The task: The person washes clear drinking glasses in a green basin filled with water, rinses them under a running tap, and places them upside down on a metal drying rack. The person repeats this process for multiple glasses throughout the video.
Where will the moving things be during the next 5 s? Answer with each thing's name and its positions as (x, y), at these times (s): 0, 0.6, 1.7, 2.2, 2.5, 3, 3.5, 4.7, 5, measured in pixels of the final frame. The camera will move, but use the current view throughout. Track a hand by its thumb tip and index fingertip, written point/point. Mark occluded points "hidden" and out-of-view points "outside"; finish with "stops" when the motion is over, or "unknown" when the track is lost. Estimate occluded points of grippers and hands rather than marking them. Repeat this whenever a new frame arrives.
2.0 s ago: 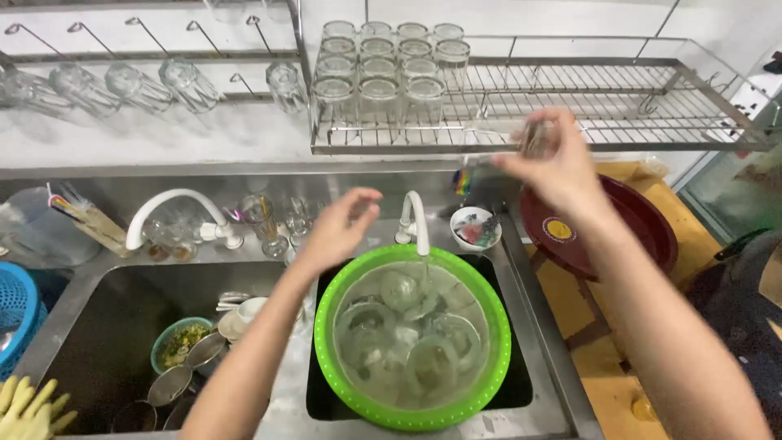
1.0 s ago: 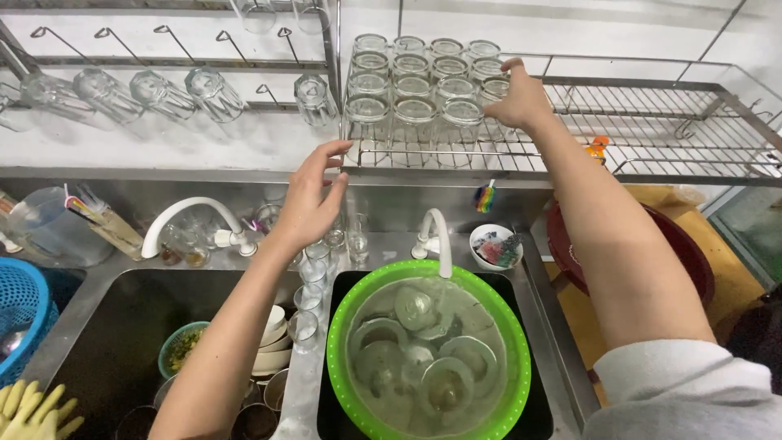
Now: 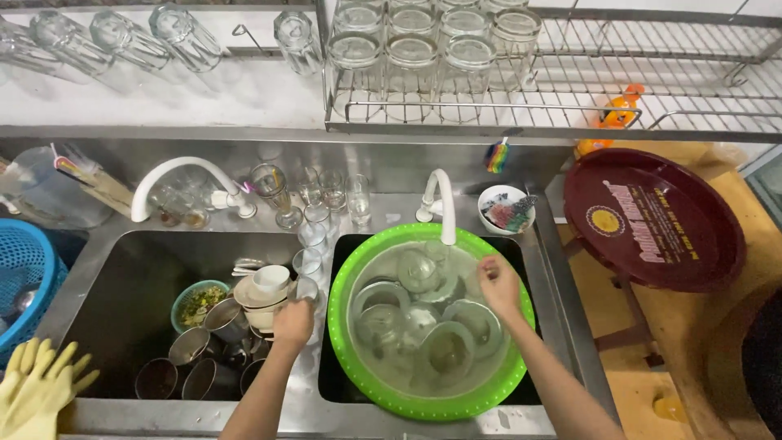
clear drinking glass: (304, 295) (426, 279) (449, 257) (451, 262) (442, 263) (453, 260) (455, 256) (446, 260) (445, 264)
left hand: (308, 311)/(309, 314) (415, 260)/(415, 268) (436, 233)/(430, 233) (458, 243)/(439, 229) (440, 242)/(430, 243) (458, 232)/(442, 230) (463, 232)/(445, 220) (444, 238)/(435, 229) (452, 246)/(441, 240)
right hand: (479, 268)/(482, 264) (441, 242)/(432, 246) (463, 216)/(452, 228) (465, 231)/(459, 237) (453, 237)/(457, 238) (471, 230)/(464, 238) (467, 227)/(465, 232) (452, 244)/(459, 238) (448, 246)/(460, 244)

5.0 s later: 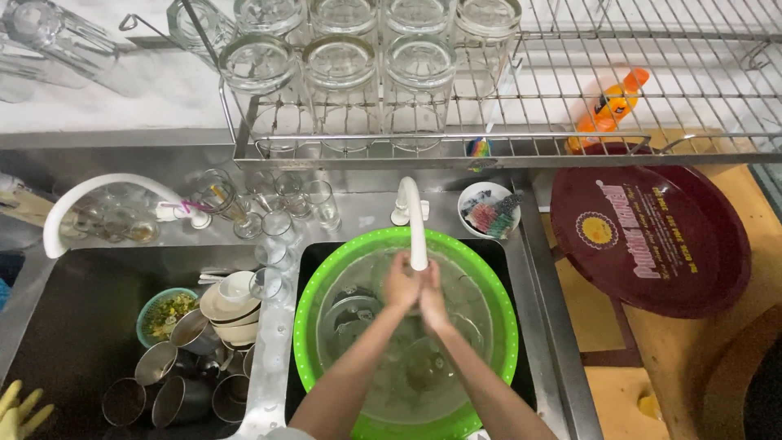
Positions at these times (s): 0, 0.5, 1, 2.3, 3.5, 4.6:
left hand: (424, 265)/(413, 256) (408, 249)/(396, 242) (423, 260)/(406, 253) (398, 249)/(404, 248) (433, 260)/(413, 253) (397, 248)/(399, 248)
right hand: (417, 271)/(432, 262) (432, 247)/(435, 243) (430, 237)/(429, 238) (433, 249)/(418, 261) (403, 262)/(432, 248) (433, 241)/(434, 248)

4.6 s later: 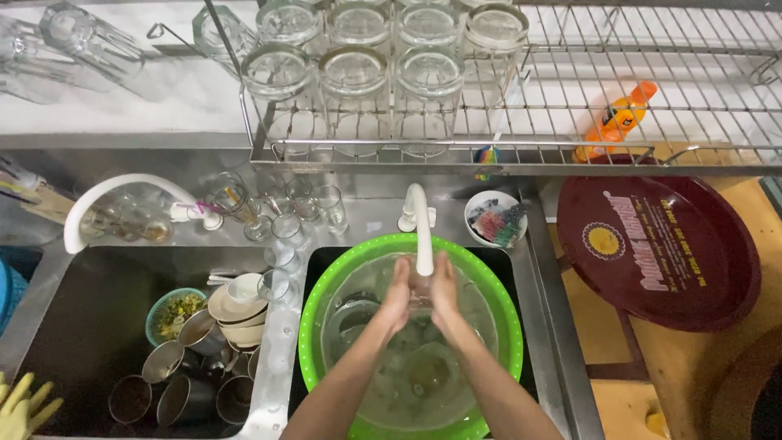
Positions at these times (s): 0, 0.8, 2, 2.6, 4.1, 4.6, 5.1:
clear drinking glass: (420, 291) (427, 292) (413, 297) (426, 285) (444, 289) (441, 288) (436, 285)
left hand: (404, 254)/(406, 254) (434, 266)/(417, 255) (394, 256)/(409, 269) (412, 267)/(411, 277) (454, 307)/(454, 278) (438, 306)/(432, 299) (456, 300)/(457, 286)
right hand: (440, 249)/(440, 255) (449, 247)/(438, 263) (398, 286)/(433, 267) (450, 257)/(427, 268) (449, 261)/(438, 277) (445, 267)/(439, 276) (449, 260)/(446, 264)

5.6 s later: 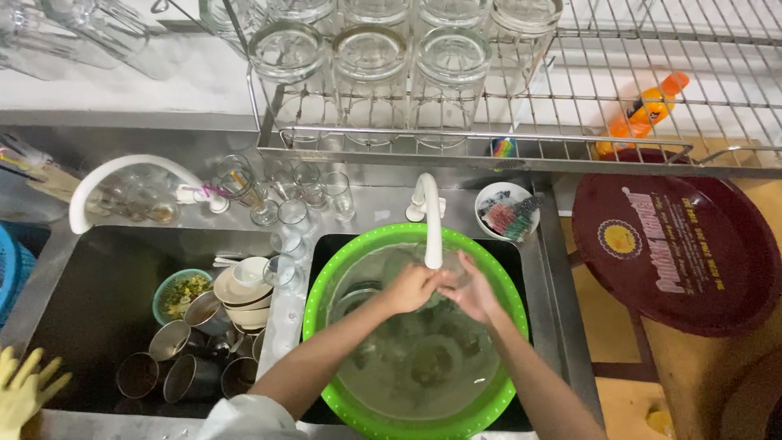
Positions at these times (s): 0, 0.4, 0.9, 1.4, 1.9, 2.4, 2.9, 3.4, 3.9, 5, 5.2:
clear drinking glass: (448, 277) (448, 282) (450, 281) (448, 280) (450, 280) (452, 276) (445, 284) (438, 286) (425, 282) (428, 279) (411, 278)
left hand: (448, 267)/(437, 292) (428, 292)/(444, 283) (456, 314)/(470, 283) (432, 311)/(444, 296) (425, 301)/(446, 287) (462, 289)/(472, 284) (425, 309)/(431, 294) (413, 306)/(437, 296) (432, 265)/(410, 245) (435, 257)/(420, 259) (428, 241)/(416, 248)
right hand: (455, 249)/(457, 250) (452, 262)/(448, 276) (452, 253)/(439, 282) (439, 251)/(447, 267) (443, 251)/(440, 275) (454, 248)/(454, 252) (439, 260)/(446, 270) (440, 267)/(439, 283) (439, 268)/(425, 276) (423, 248)/(425, 258) (401, 254)/(425, 238)

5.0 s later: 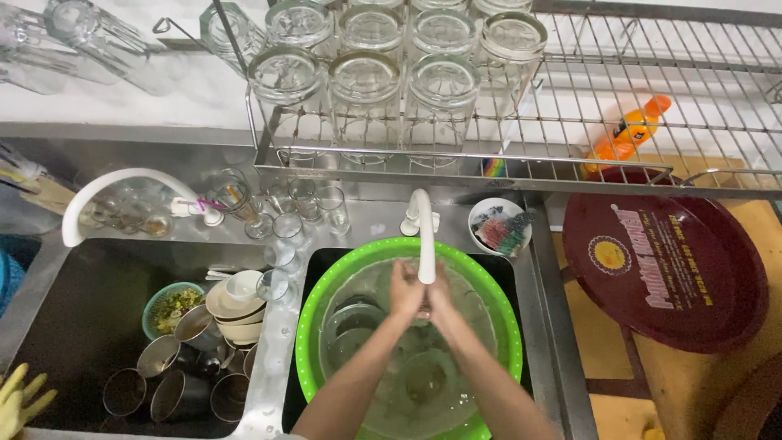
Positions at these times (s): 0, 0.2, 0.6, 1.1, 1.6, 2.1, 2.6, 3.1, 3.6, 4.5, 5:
clear drinking glass: (422, 295) (405, 293) (426, 290) (429, 286) (430, 291) (432, 292) (446, 305) (512, 320) (588, 73) (517, 109) (517, 109)
left hand: (429, 272)/(414, 274) (421, 256)/(410, 263) (442, 286)/(417, 252) (439, 292)/(435, 267) (419, 283)/(410, 260) (432, 304)/(433, 305) (422, 327)/(416, 312) (358, 328)/(371, 292) (300, 243)/(325, 185) (249, 224)/(266, 205) (287, 301)/(284, 287)
right hand: (417, 263)/(419, 273) (395, 269)/(419, 253) (441, 253)/(421, 283) (430, 259)/(418, 267) (433, 273)/(426, 279) (440, 276)/(428, 279) (438, 309)/(460, 287) (496, 364)/(492, 336) (546, 153)/(627, 54) (549, 166)/(608, 114) (462, 318)/(458, 307)

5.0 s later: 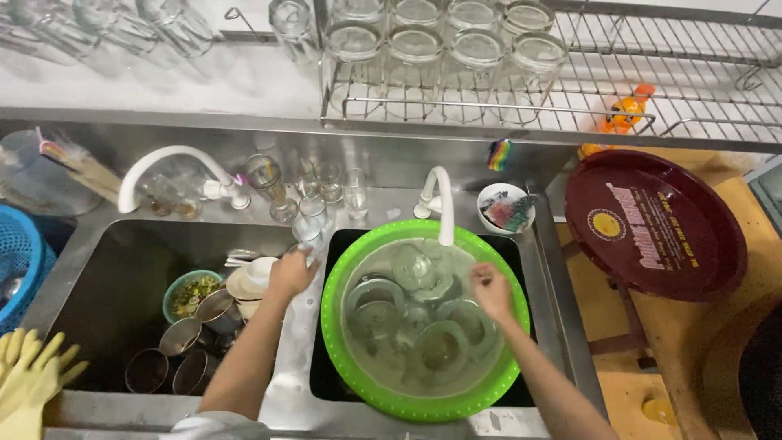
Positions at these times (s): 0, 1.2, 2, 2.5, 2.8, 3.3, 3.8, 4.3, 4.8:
clear drinking glass: (302, 258) (447, 266) (451, 264) (448, 266) (432, 267) stops
left hand: (318, 262)/(313, 252) (455, 239)/(439, 229) (448, 243)/(442, 235) (445, 239)/(438, 228) (442, 229)/(435, 217) (456, 243)/(444, 231) (445, 239)/(440, 221) (445, 237)/(438, 225) (436, 220)/(429, 228)
right hand: (476, 279)/(473, 269) (462, 233)/(466, 237) (476, 224)/(464, 237) (467, 225)/(456, 232) (442, 244)/(451, 235) (464, 230)/(464, 234) (458, 230)/(458, 235) (448, 225)/(458, 223) (450, 236)/(438, 242)

